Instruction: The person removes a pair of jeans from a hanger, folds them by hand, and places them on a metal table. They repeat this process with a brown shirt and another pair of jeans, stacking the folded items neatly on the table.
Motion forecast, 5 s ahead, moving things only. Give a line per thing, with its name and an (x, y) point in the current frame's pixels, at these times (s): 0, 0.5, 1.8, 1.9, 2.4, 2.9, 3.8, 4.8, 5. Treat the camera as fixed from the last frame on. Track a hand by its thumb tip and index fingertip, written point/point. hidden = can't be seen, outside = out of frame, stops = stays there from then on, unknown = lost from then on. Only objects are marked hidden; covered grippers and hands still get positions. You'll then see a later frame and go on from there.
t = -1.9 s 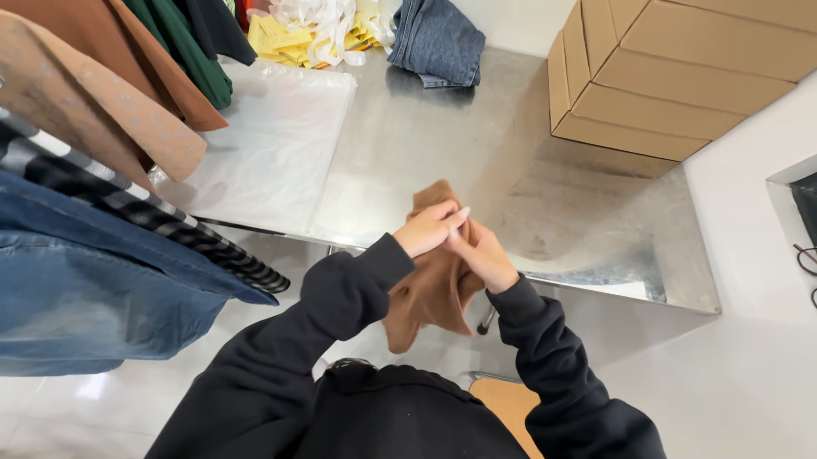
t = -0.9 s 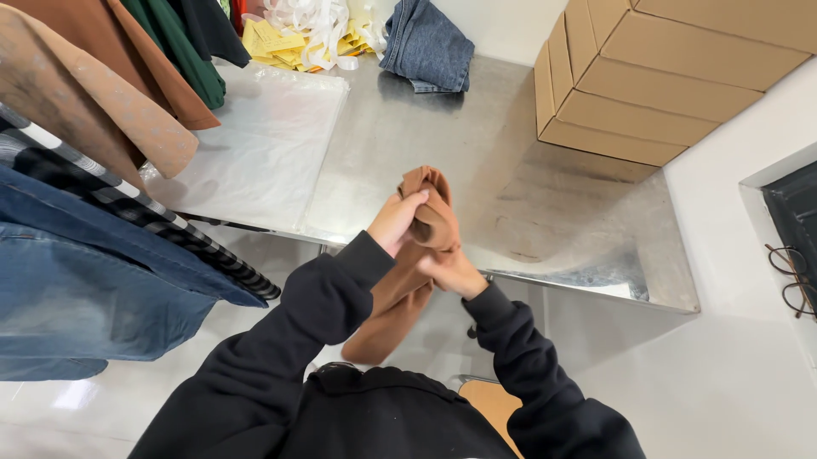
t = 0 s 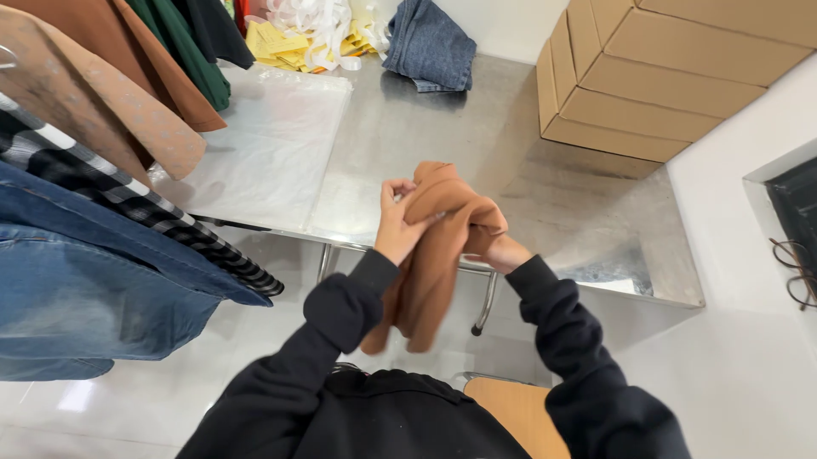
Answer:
brown shirt: (438, 242) (458, 232) (468, 182) (475, 160) (504, 73) (504, 67) stops
left hand: (442, 214)/(426, 200) (473, 207)/(473, 182) (470, 199)/(457, 153) (470, 169)/(461, 137) (497, 77)/(470, 84) (494, 75)/(469, 68) (476, 110)/(472, 94) (335, 152)/(345, 153) (273, 179)/(288, 181)
right hand: (500, 205)/(479, 200) (470, 198)/(479, 197) (470, 169)/(471, 175) (475, 146)/(480, 149) (506, 95)/(532, 74) (506, 89)/(522, 64) (498, 97)/(501, 88) (503, 134)/(500, 126) (467, 140)/(464, 132)

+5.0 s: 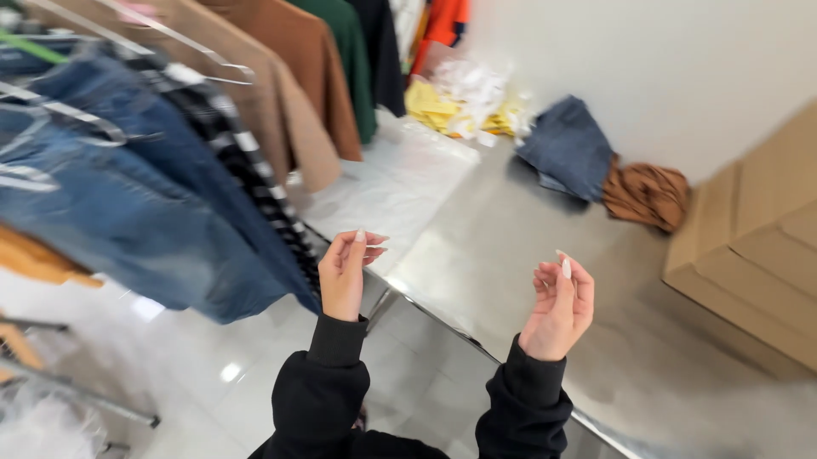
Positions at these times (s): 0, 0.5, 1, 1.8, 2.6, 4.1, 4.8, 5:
light blue jeans: (115, 229) (115, 229) (115, 229) (115, 202) (94, 205) (98, 208) (104, 212) (93, 212)
white wire hanger: (51, 112) (51, 112) (23, 68) (8, 62) outside outside outside outside
left hand: (362, 232)/(374, 238) (244, 205)/(254, 207) (123, 182)/(112, 158) (148, 180)/(136, 168) (105, 178)/(53, 164) (38, 176)/(53, 189) (50, 196)/(58, 207) (34, 202)/(50, 214)
right hand: (566, 271)/(566, 261) (267, 206)/(266, 202) (144, 115)/(136, 102) (109, 127)/(127, 147) (133, 106)/(112, 144) (119, 191)/(111, 165) (92, 190)/(106, 193) (88, 189)/(103, 199)

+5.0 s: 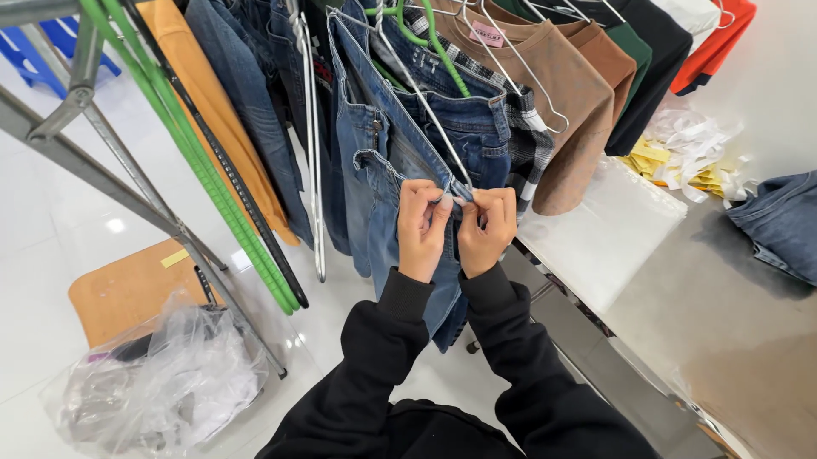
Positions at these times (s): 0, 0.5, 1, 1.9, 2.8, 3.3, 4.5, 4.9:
light blue jeans: (389, 198) (389, 220) (414, 235) (444, 253) (437, 244) (437, 267) (603, 383) (645, 435)
white wire hanger: (401, 87) (482, 53) (482, 53) (482, 53) (485, 47) (456, 108) stops
left hand: (446, 196)/(446, 207) (450, 202)/(447, 208) (488, 213)/(490, 221) (420, 177)/(428, 153) (384, 103)/(352, 119) (369, 158)/(366, 161) (580, 304)/(566, 299) (612, 316)/(590, 313)
right hand: (466, 190)/(469, 200) (469, 194)/(473, 203) (508, 206)/(502, 202) (511, 182)/(497, 194) (500, 164)/(489, 179) (520, 172)/(507, 180) outside outside

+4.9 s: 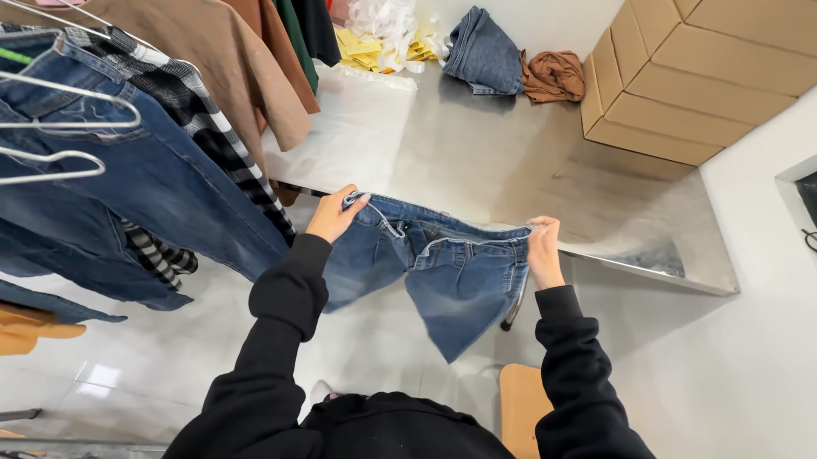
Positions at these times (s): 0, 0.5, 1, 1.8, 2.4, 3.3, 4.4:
light blue jeans: (428, 268) (415, 284) (394, 315) (350, 290) (440, 313) (400, 288) (407, 281)
left hand: (370, 199)/(358, 207) (395, 209)/(384, 216) (323, 250)/(316, 256) (340, 255)/(352, 264) (419, 269)/(381, 217) (380, 241)/(358, 237) (398, 273)/(352, 228)
right hand: (541, 226)/(536, 229) (439, 282)/(439, 239) (447, 271)/(443, 258) (375, 254)/(366, 246) (458, 271)/(449, 231) (441, 239)/(442, 243) (447, 216)/(451, 222)

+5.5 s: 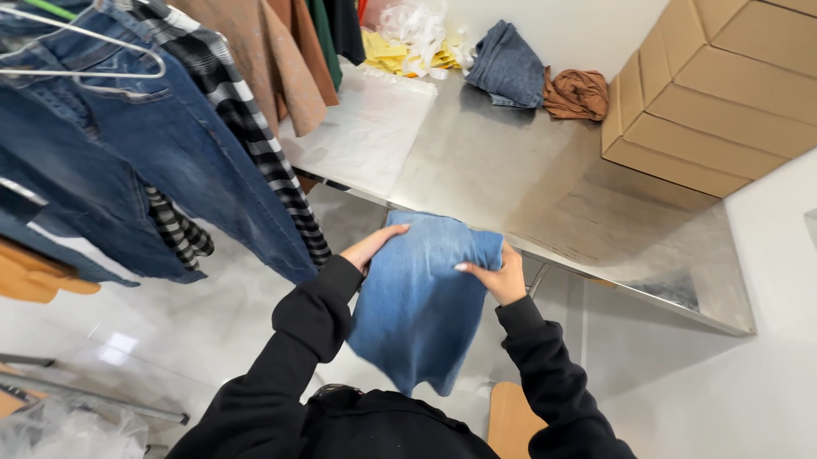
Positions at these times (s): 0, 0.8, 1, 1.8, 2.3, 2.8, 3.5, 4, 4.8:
light blue jeans: (424, 293) (421, 278) (426, 283) (430, 231) (429, 241) (409, 243) (400, 218) (377, 207) (438, 253)
left hand: (417, 225)/(399, 234) (409, 235)/(393, 234) (400, 222)/(384, 229) (394, 240)/(363, 221) (405, 240)/(379, 205) (391, 220)/(372, 209) (316, 210)/(331, 241) (319, 209)/(377, 227) (394, 179)/(437, 205)
right hand: (449, 267)/(470, 250) (472, 216)/(469, 227) (482, 221)/(479, 217) (470, 214)/(474, 211) (471, 212)/(481, 208) (436, 202)/(453, 197) (428, 195)/(442, 199) (414, 178)/(427, 186) (487, 240)/(480, 242)

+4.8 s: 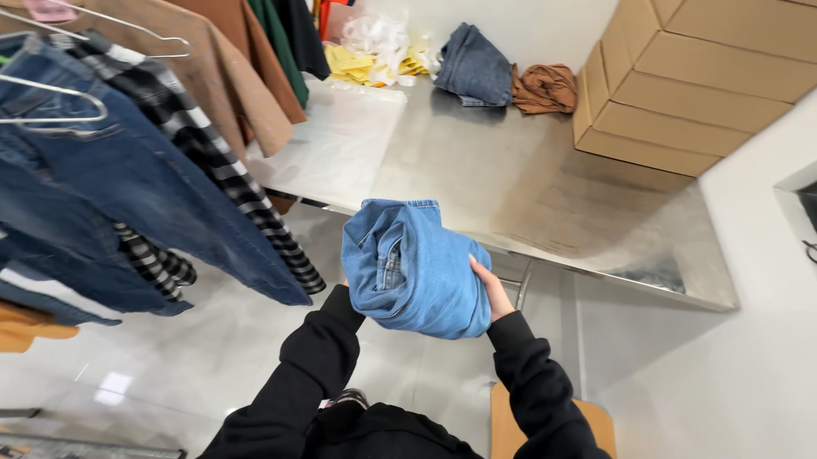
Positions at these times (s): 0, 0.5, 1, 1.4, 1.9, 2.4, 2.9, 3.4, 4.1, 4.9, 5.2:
light blue jeans: (415, 270) (454, 232) (478, 149) (484, 68) (477, 61) (475, 63) (474, 65) (470, 47) stops
left hand: (361, 200)/(409, 221) (387, 171)/(425, 193) (438, 118)/(448, 131) (448, 37)/(458, 52) (462, 32)/(445, 23) (459, 48)/(449, 47) (458, 57)/(446, 43) (437, 56)/(440, 54) (329, 181)/(337, 182) (144, 174)/(162, 185) (130, 166)/(151, 165)
right hand: (463, 253)/(458, 253) (497, 221)/(493, 223) (523, 142)/(518, 147) (519, 69)/(515, 74) (501, 62)/(524, 58) (475, 59)/(474, 43) (477, 69)/(479, 56) (532, 29)/(525, 24) (455, 170)/(448, 177) (168, 120)/(173, 112) (133, 108)/(130, 85)

